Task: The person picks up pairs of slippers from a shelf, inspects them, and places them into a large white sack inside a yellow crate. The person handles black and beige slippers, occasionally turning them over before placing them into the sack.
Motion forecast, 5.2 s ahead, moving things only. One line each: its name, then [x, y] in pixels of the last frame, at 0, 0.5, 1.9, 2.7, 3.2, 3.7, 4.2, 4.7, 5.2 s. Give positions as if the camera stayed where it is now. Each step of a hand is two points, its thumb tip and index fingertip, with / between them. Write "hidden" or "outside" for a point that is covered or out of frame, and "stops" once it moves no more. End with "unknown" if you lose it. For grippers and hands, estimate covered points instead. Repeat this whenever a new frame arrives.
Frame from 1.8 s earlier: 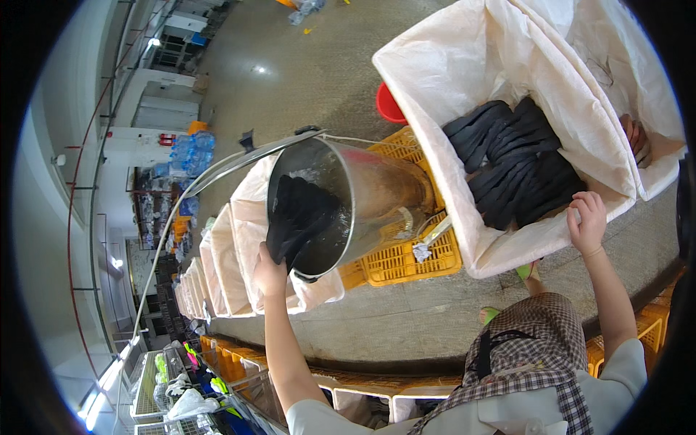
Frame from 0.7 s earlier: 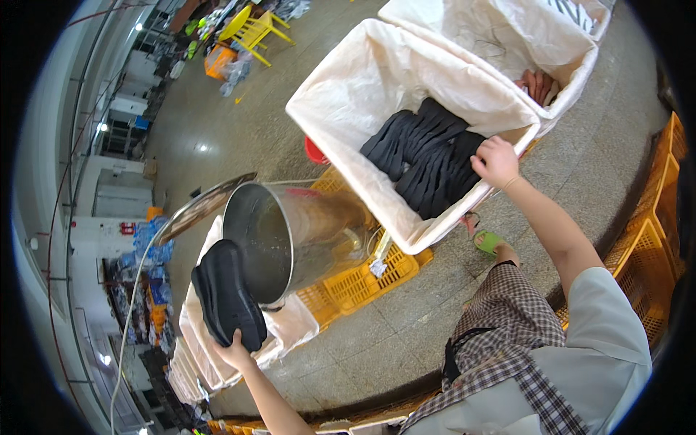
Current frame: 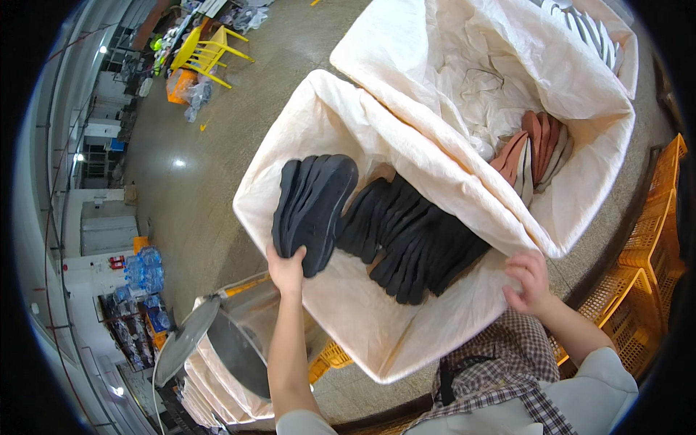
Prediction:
stack of black slipper soles: [313, 211] [360, 179] hidden hidden hidden hidden hidden hidden [356, 194]
left hand: [302, 249]/[277, 240] [347, 210]/[330, 191] outside outside unknown
right hand: [507, 287]/[510, 273] [512, 292]/[509, 289] outside outside outside outside outside outside outside

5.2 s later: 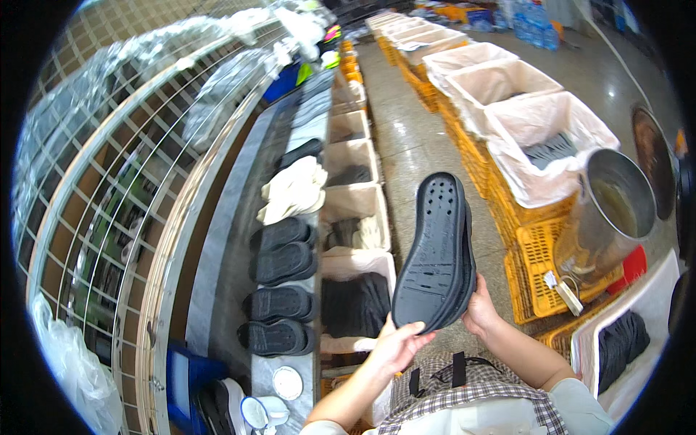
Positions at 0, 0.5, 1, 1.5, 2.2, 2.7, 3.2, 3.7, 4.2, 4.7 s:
stack of black slipper soles: [436, 256] [534, 272] [555, 266] [542, 270] [539, 288] [546, 291] [569, 309] [585, 330] [605, 283] [625, 237]
left hand: [422, 322]/[418, 302] [521, 311]/[503, 275] [536, 301]/[538, 280] [515, 283]/[528, 271] [515, 294]/[527, 296] [526, 301]/[534, 294] [550, 344]/[548, 303] [546, 376]/[534, 343] [554, 340]/[548, 305] [591, 266]/[579, 229]
right hand: [457, 286]/[469, 271] [543, 314]/[562, 284] [546, 342]/[575, 305] [526, 360]/[570, 314] [538, 359]/[568, 321] [546, 358]/[571, 324] [576, 347]/[569, 317] [579, 347]/[566, 329] [621, 337]/[618, 323] [607, 377]/[609, 376]

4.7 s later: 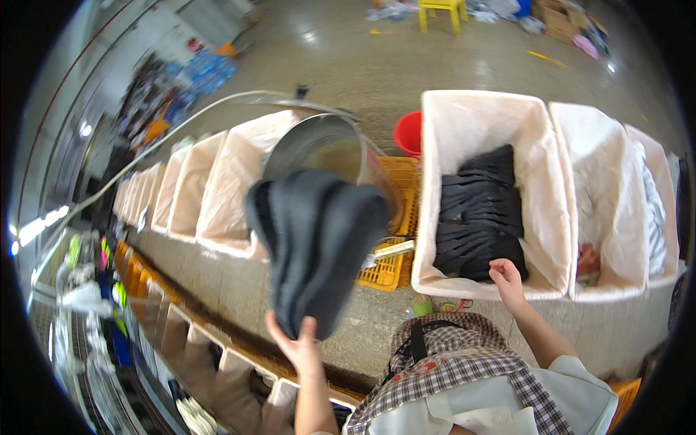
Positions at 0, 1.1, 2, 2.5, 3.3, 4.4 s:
stack of black slipper soles: [314, 246] [315, 186] [328, 192] [288, 174] [236, 181] [255, 194]
left hand: [309, 320]/[272, 310] [293, 184]/[288, 165] [323, 196]/[327, 173] [255, 201]/[255, 170] [205, 209]/[187, 192] [236, 244]/[236, 248]
right hand: [490, 271]/[491, 265] [509, 291]/[510, 286] [506, 292]/[508, 289] [501, 291]/[503, 283] [485, 274]/[485, 273] [480, 261]/[482, 256]

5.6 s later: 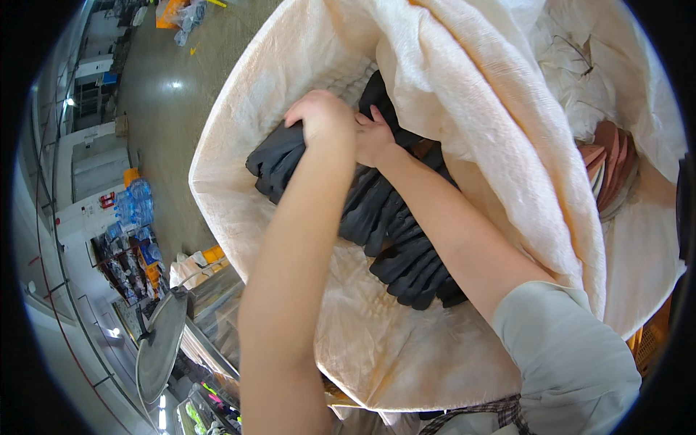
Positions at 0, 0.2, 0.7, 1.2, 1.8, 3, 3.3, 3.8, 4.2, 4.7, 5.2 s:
stack of black slipper soles: [284, 156] [303, 151] [318, 141] [340, 126] [338, 125] hidden hidden hidden hidden hidden hidden
left hand: [331, 116]/[313, 107] [362, 112]/[347, 97] [377, 110]/[366, 70] [354, 153]/[322, 118] [346, 141]/[309, 122] [558, 345]/[564, 319] [634, 314]/[642, 288] [664, 285]/[670, 267] unknown
right hand: [345, 143]/[340, 124] [355, 147]/[352, 131] [366, 170]/[364, 148] [366, 170]/[367, 150] [368, 181]/[369, 150] [586, 379]/[587, 370] [627, 363]/[629, 355] [630, 372]/[628, 369] unknown

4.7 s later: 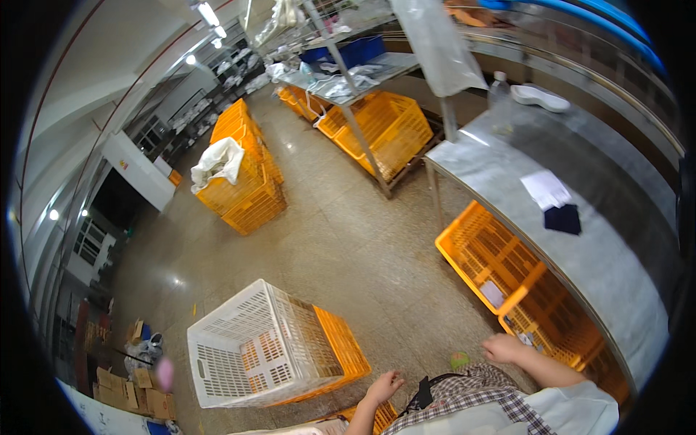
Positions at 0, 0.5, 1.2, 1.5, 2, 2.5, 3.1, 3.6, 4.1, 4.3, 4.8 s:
clear plastic bag: hidden hidden [371, 161] [371, 161] [380, 164] [380, 157] [345, 136] [324, 125] [315, 129] [303, 141] [282, 160]
clear plastic bag: hidden hidden [374, 159] [374, 159] [382, 159] [381, 154] [350, 129] [325, 116] [323, 127] [334, 128] [353, 138]
left hand: [403, 380]/[397, 374] [332, 311]/[333, 311] [302, 232]/[301, 236] [300, 242]/[301, 246] [304, 233]/[307, 236] [308, 225]/[311, 226] [298, 199]/[298, 202] [330, 137]/[331, 134] [317, 130]/[320, 131] [304, 138]/[303, 139] [266, 156]/[272, 159]
right hand: [486, 355]/[487, 350] [367, 248]/[364, 246] [351, 174]/[353, 175] [353, 156]/[355, 158] [382, 168]/[384, 165] [383, 162]/[385, 163] [360, 127]/[362, 127] [335, 124]/[335, 123] [335, 134]/[339, 135] [350, 133]/[350, 135] [374, 132]/[379, 135]

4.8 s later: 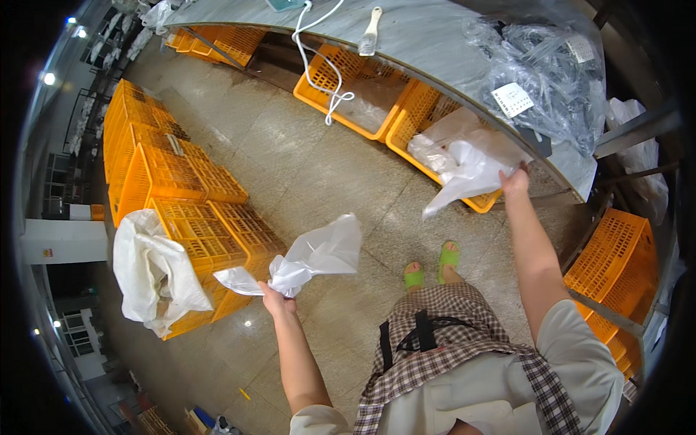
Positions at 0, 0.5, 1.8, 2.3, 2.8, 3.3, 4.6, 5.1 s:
clear plastic bag: [300, 261] [410, 252] [590, 407] [583, 421] [588, 426] hidden outside hidden
clear plastic bag: [474, 174] [491, 179] hidden hidden hidden hidden hidden hidden
left hand: [260, 275]/[277, 270] [406, 259]/[407, 261] [602, 394]/[599, 395] [604, 384]/[613, 381] [615, 391]/[615, 393] unknown
right hand: [517, 160]/[514, 159] [420, 294]/[413, 280] [579, 413]/[580, 409] outside [594, 427]/[594, 425] outside outside unknown

